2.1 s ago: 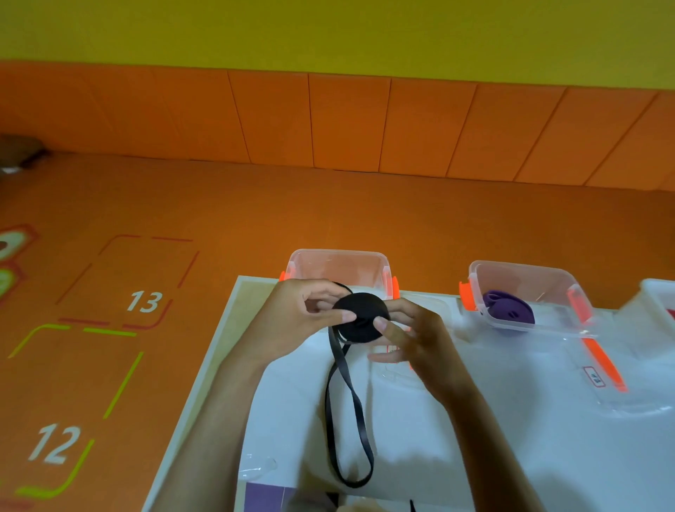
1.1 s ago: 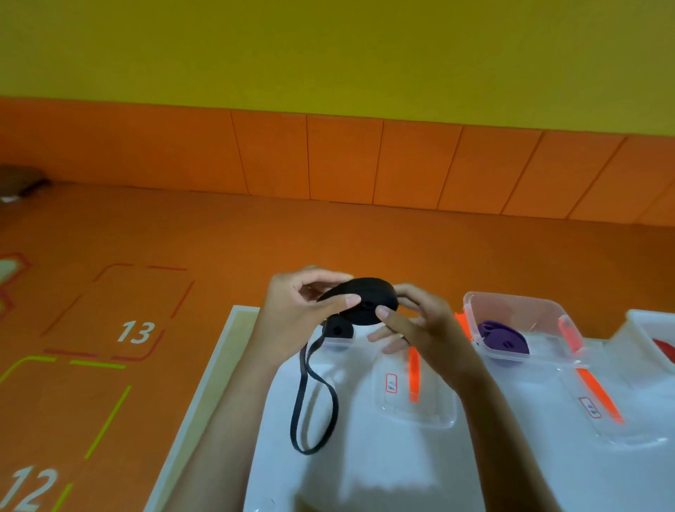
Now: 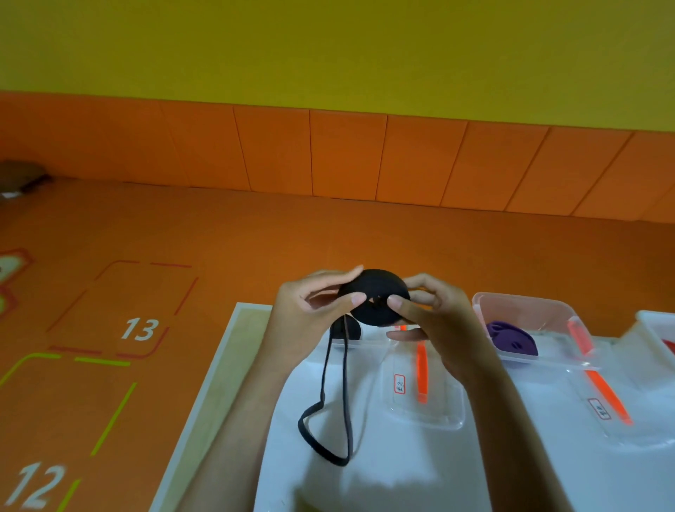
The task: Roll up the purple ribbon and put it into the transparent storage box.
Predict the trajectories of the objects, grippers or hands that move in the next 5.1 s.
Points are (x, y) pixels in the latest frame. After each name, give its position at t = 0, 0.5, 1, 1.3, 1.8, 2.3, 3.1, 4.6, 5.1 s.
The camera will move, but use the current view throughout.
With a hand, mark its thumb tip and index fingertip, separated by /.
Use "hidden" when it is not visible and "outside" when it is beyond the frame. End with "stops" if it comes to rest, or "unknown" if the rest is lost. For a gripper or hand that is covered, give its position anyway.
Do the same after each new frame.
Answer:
black ribbon roll: (374, 298) (375, 293) (376, 283) (386, 300) (385, 299) (391, 306) (384, 299) (385, 304) (381, 314)
left hand: (361, 293)/(361, 267) (362, 291)/(353, 272) (362, 287)/(357, 271) (376, 299)/(374, 281) (372, 296)/(374, 281) (377, 306)/(375, 288) (364, 302)/(365, 284) (362, 306)/(356, 279) (358, 314)/(349, 301)
right hand: (389, 300)/(391, 294) (384, 295)/(385, 284) (385, 293)/(386, 282) (392, 299)/(393, 288) (395, 306)/(395, 284) (407, 311)/(407, 302) (409, 299)/(399, 292) (404, 308)/(400, 301) (402, 309)/(395, 304)

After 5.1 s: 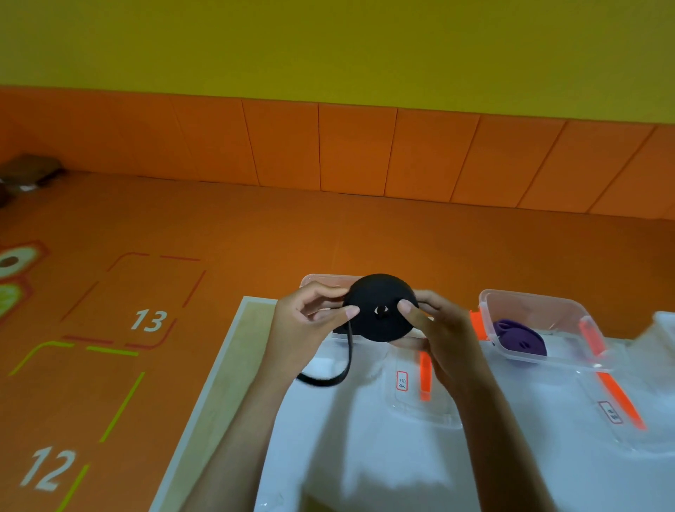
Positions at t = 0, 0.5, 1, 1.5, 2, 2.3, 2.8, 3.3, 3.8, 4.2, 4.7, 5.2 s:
black ribbon roll: (380, 308) (356, 325) (327, 343) (314, 385) (338, 390) (358, 375) (405, 353) (415, 354) (424, 367) (390, 347) (354, 314) (352, 316)
left hand: (355, 308)/(346, 295) (333, 316)/(325, 300) (300, 330)/(303, 311) (294, 366)/(287, 358) (307, 385)/(307, 358) (332, 360)/(323, 353) (375, 346)/(368, 333) (388, 344)/(385, 325) (390, 354)/(396, 340) (362, 340)/(359, 330) (333, 313)/(325, 302) (338, 304)/(333, 306)
right hand: (401, 304)/(394, 299) (374, 321)/(371, 313) (339, 349)/(355, 311) (328, 384)/(340, 357) (354, 383)/(364, 360) (375, 373)/(395, 366) (427, 347)/(440, 341) (435, 363)/(443, 346) (439, 357)/(443, 339) (404, 344)/(413, 333) (368, 318)/(378, 303) (364, 317)/(371, 313)

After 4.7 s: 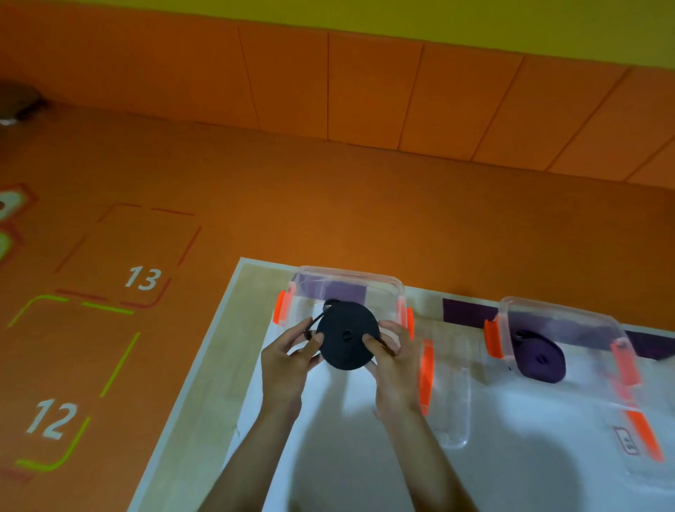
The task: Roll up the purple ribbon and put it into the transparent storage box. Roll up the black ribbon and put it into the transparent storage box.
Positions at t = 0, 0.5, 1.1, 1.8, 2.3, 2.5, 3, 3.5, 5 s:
black ribbon roll: (347, 336) (348, 318) (343, 320) stops
clear lid with orange handle: (427, 378) (427, 378) (427, 378) (427, 378) (427, 378) (427, 375) (425, 380) (437, 447) (343, 310)
left hand: (321, 335)/(313, 319) (333, 303)/(327, 304) (327, 302)/(323, 303) (361, 344)/(359, 330) (374, 377)/(368, 341) (374, 382)/(368, 342) (374, 385)/(366, 342) (357, 384)/(365, 344) (289, 288)/(274, 291)
right hand: (364, 341)/(377, 323) (361, 322)/(370, 315) (350, 324)/(357, 323) (410, 367)/(411, 348) (426, 395)/(432, 379) (430, 387)/(429, 388) (421, 387)/(434, 388) (429, 451)/(439, 462) (395, 306)/(406, 300)

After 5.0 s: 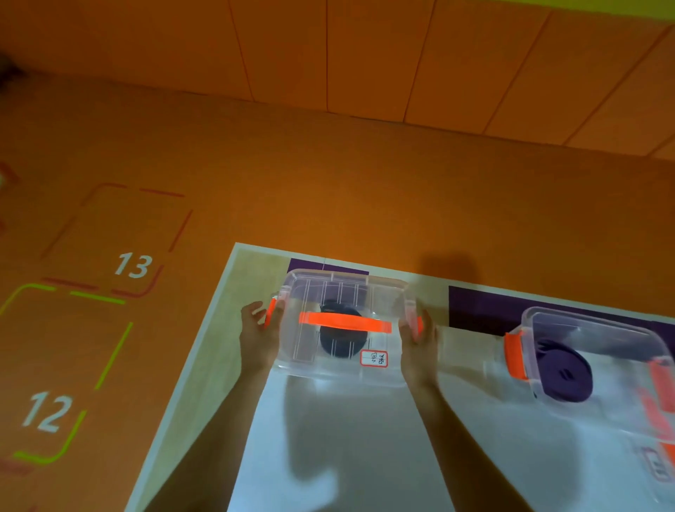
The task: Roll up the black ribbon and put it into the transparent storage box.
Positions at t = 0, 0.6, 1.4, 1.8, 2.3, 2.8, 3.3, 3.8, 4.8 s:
clear lid with orange handle: (344, 323) (345, 322) (346, 320) (327, 310) stops
clear lid with orange handle: (660, 438) (660, 438) (660, 438) (660, 438) (660, 438) (660, 438) (665, 451) outside (606, 368)
left hand: (281, 300)/(264, 302) (287, 306)/(278, 301) (293, 311)/(284, 298) (376, 382)/(381, 362) (486, 469)/(492, 453) (575, 479)/(578, 434) (581, 452)/(608, 411) (579, 457)/(594, 411) (561, 381)/(551, 341)
right hand: (403, 320)/(416, 311) (406, 323)/(421, 319) (408, 328)/(419, 317) (488, 422)/(491, 406) (604, 510)/(608, 498) outside outside outside (636, 383)/(626, 366)

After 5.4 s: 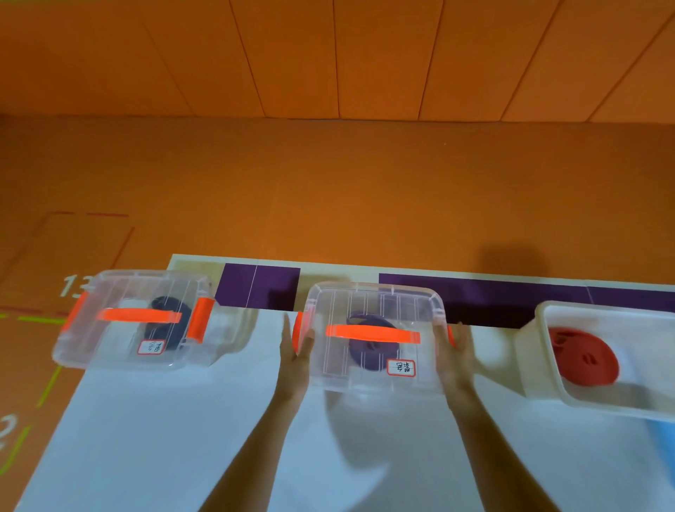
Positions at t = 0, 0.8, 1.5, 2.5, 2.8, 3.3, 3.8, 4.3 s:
blue lid with orange handle: (663, 454) (663, 454) (663, 454) (663, 454) outside outside (640, 352) (611, 356)
left hand: (313, 329)/(293, 313) (313, 325)/(306, 309) (350, 388)/(345, 365) (608, 440)/(601, 391) (600, 442)/(599, 394) (627, 434)/(587, 390) (587, 362)/(544, 342) (563, 369)/(540, 349)
right hand: (440, 312)/(431, 324) (437, 334)/(452, 321) (480, 391)/(483, 373) outside outside outside outside outside

